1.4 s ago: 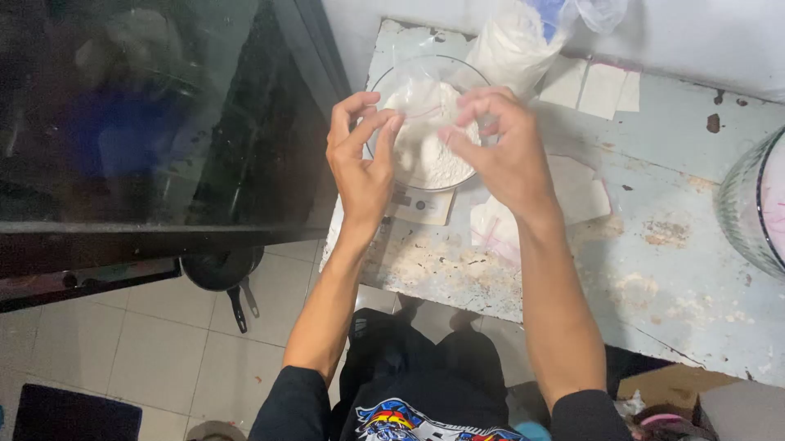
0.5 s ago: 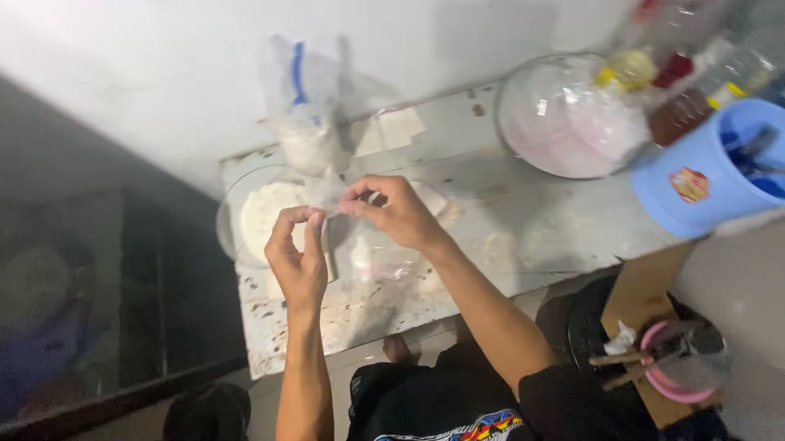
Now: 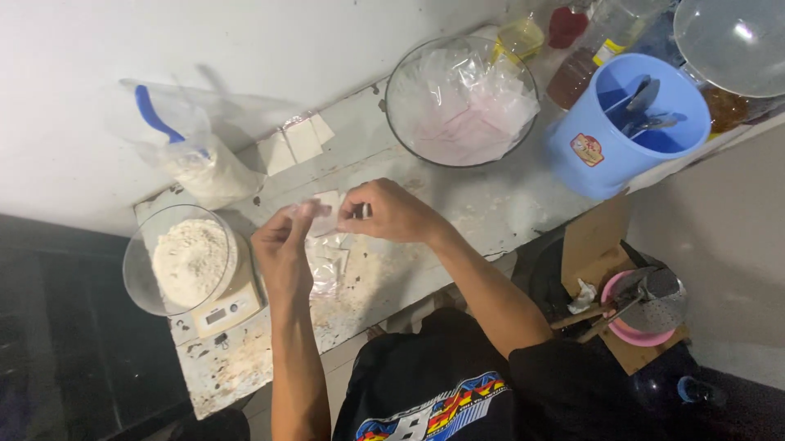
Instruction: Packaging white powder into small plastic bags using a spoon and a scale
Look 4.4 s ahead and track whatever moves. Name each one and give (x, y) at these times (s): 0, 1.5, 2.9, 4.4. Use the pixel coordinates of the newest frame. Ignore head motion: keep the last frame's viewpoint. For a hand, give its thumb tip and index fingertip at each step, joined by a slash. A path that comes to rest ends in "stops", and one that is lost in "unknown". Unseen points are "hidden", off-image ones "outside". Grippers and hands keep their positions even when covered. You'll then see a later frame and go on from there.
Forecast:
small clear zip bag: (324, 214) (457, 77) hidden hidden
left hand: (313, 202)/(319, 210) (350, 205)/(354, 204) (284, 237)/(285, 227) (300, 265)/(285, 253)
right hand: (338, 230)/(343, 224) (456, 103)/(449, 98) (466, 71)/(450, 70) (312, 250)/(304, 238)

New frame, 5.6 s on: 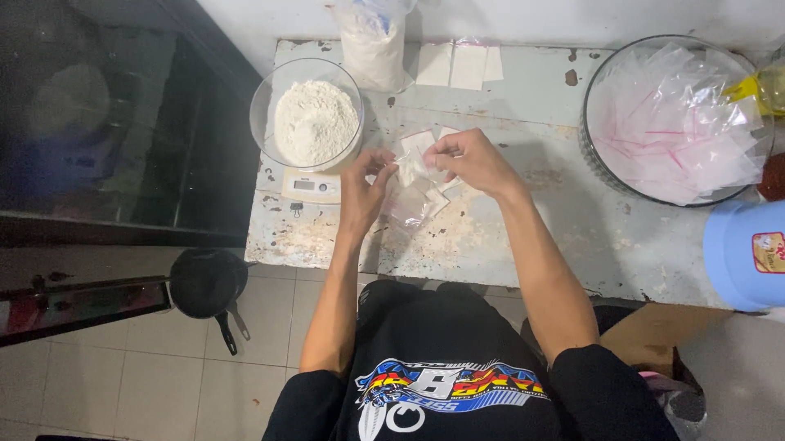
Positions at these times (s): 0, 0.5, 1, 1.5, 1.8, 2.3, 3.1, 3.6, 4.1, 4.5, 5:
small clear zip bag: (412, 167) (410, 173) (402, 169) (401, 165) (399, 160) (403, 157) (398, 155) (404, 151) (394, 148) (378, 149) (300, 129)
left hand: (398, 164)/(394, 158) (411, 158)/(411, 157) (393, 156)/(399, 158) (393, 156)/(400, 157) (393, 155)/(399, 159) (403, 150)/(403, 149) (392, 148)/(397, 145) (400, 160)/(396, 167) (409, 157)/(387, 126) (394, 158)/(374, 131) (296, 140)/(275, 118)
right hand: (429, 162)/(425, 156) (413, 171)/(413, 166) (407, 163)/(403, 161) (406, 166)/(405, 162) (407, 155)/(407, 156) (406, 160)/(405, 158) (401, 152)/(401, 149) (411, 139)/(414, 140) (404, 141)/(406, 139) (390, 147)/(381, 145) (310, 125)/(321, 113)

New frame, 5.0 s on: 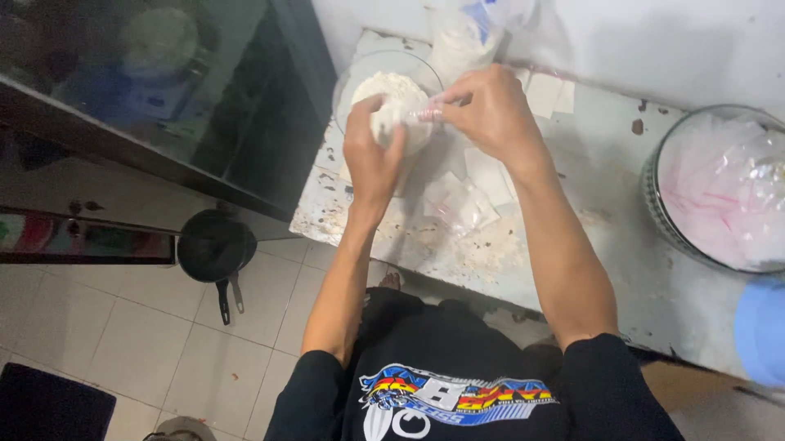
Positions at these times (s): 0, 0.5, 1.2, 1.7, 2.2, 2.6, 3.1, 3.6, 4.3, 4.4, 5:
small clear zip bag: (405, 115) (345, 88) (352, 71) (376, 85) (372, 83) (376, 80) (393, 64) (375, 63) (384, 70) (388, 71) (425, 73)
left hand: (395, 124)/(382, 99) (297, 68)/(331, 56) (299, 10)/(369, 46) (347, 87)/(348, 55) (347, 91)/(337, 59) (356, 92)/(348, 63) (364, 88)/(361, 65) (355, 89)/(365, 87) (369, 94)/(378, 92) (376, 94)/(380, 91) (402, 95)/(407, 95)
right hand: (420, 113)/(430, 104) (361, 89)/(357, 86) (383, 91)/(368, 85) (385, 90)/(385, 87) (387, 89)/(384, 83) (388, 85)/(385, 81) (400, 83)/(399, 82) (401, 82)/(404, 97) (396, 89)/(400, 78) (398, 89)/(400, 84) (430, 98)/(433, 95)

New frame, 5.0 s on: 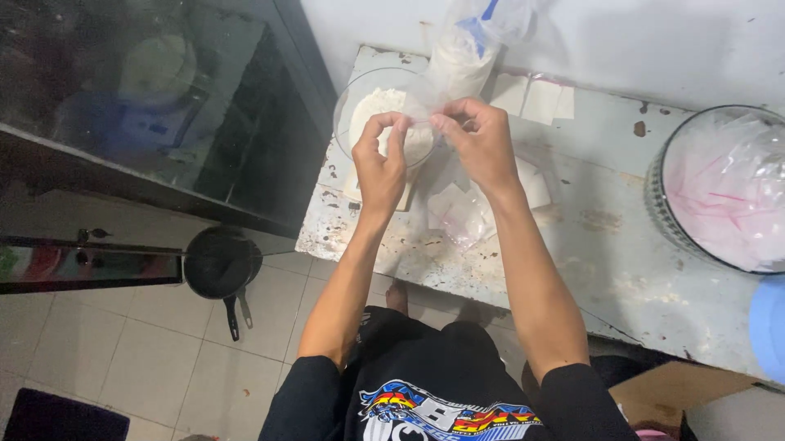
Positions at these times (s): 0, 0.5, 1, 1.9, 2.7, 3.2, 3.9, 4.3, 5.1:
small clear zip bag: (426, 96) (558, 139) (642, 169) (689, 192) outside (772, 166) (784, 157) hidden hidden
left hand: (404, 118)/(409, 118) (531, 160)/(525, 159) (618, 193)/(620, 193) (722, 182)/(723, 182) (698, 152)/(688, 155) (548, 158)/(551, 160) (469, 171)/(475, 168) (465, 175)/(472, 172) (477, 181)/(479, 179)
right hand: (431, 119)/(434, 116) (555, 158)/(554, 161) (644, 195)/(638, 200) (684, 220)/(675, 224) outside (745, 186)/(753, 197) outside/(771, 169) (734, 191)/(716, 184) (780, 179)/outside

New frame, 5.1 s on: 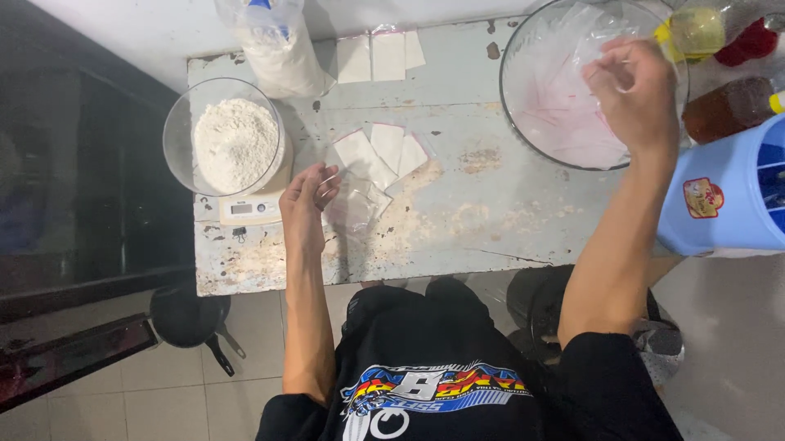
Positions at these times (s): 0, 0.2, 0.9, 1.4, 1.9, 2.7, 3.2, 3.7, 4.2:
small clear zip bag: hidden hidden hidden (344, 200) (349, 197) (346, 179) (350, 178) (346, 173) (331, 173)
left hand: (315, 172)/(324, 166) (316, 171)/(325, 167) (327, 197)/(323, 186) (343, 210)/(330, 198) (360, 204)/(347, 208) (347, 183)/(332, 178) (337, 171)/(331, 165) (330, 170)/(319, 171) (330, 173)/(327, 174)
right hand: (592, 68)/(599, 65) (628, 46)/(631, 46) (435, 141)/(430, 141) (360, 203)/(356, 188) (362, 195)/(357, 182) (351, 186)/(354, 183) (359, 173)/(357, 174) (358, 171)/(360, 173) (336, 184)/(339, 181)

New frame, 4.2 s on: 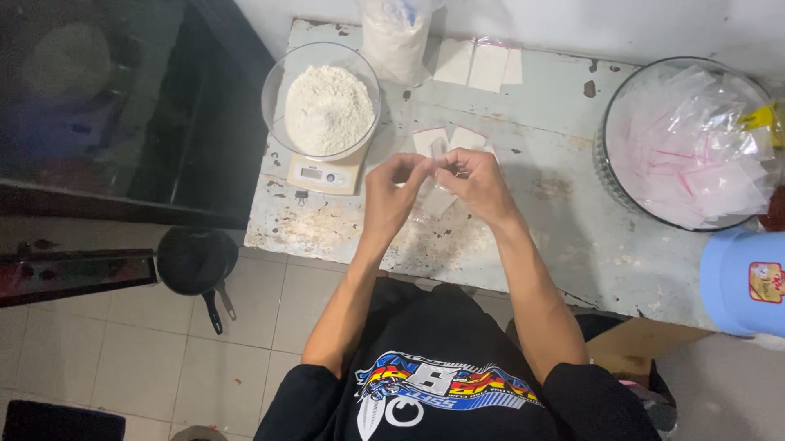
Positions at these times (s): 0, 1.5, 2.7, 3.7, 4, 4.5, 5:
small clear zip bag: (433, 162) (421, 176) (324, 118) (271, 82) (276, 82) (281, 82) (303, 58)
left hand: (439, 162)/(432, 162) (423, 161)/(420, 162) (346, 121)/(312, 91) (221, 98)/(259, 100) (206, 72)/(248, 44) (198, 29)/(274, 45) (187, 68)/(186, 25)
right hand: (433, 173)/(435, 171) (428, 164)/(428, 161) (333, 110)/(334, 113) (279, 81)/(295, 79) (293, 87)/(283, 75) (308, 79)/(301, 72) (316, 77)/(312, 78)

